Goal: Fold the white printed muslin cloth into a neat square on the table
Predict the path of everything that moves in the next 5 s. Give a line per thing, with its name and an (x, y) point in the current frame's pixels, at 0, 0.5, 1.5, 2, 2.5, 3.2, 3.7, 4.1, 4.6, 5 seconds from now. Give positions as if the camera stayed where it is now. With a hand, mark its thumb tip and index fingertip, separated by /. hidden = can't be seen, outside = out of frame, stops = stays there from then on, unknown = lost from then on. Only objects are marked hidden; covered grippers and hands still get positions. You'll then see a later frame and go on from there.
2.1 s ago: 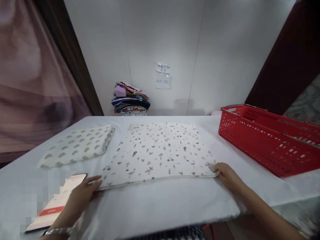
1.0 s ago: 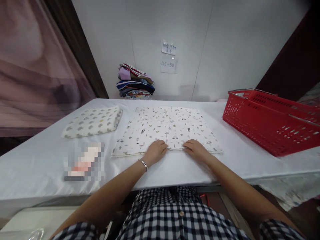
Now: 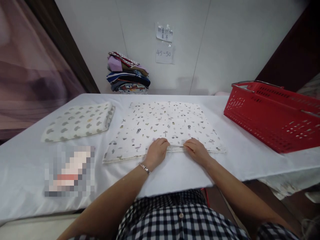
left hand: (167, 147)/(170, 147) (173, 149)/(173, 150) (173, 151)/(174, 148) (171, 150)/(174, 151) (173, 149)/(173, 150) (176, 150)/(175, 152) (177, 151)/(178, 152) (177, 150)/(178, 150) (176, 150)/(177, 150) (176, 149)/(176, 148)
right hand: (186, 146)/(183, 147) (185, 147)/(182, 148) (185, 147)/(182, 148) (185, 148)/(181, 149) (183, 150)/(181, 150) (184, 145)/(182, 147) (183, 147)/(181, 147) (183, 149)/(181, 148) (184, 149)/(182, 148) (202, 148)/(196, 143)

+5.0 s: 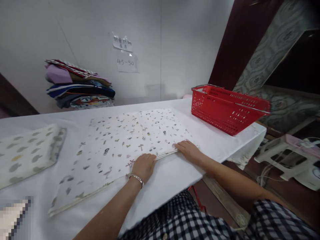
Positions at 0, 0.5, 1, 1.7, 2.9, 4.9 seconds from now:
right hand: (180, 150)/(174, 147) (203, 146)/(201, 146) (195, 142)/(198, 145) (196, 141)/(197, 141) (195, 141)/(200, 143) unknown

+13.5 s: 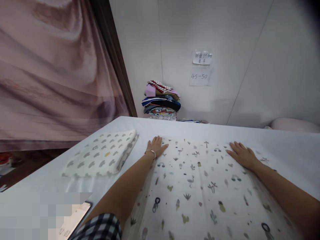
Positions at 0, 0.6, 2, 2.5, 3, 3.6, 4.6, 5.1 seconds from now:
left hand: (167, 144)/(162, 138) (168, 143)/(163, 137) (178, 159)/(172, 147) (175, 189)/(172, 166) (160, 222)/(161, 188) (129, 228)/(131, 210) (123, 218)/(124, 219) (121, 219)/(122, 217)
right hand: (228, 151)/(229, 144) (191, 148)/(191, 140) unknown

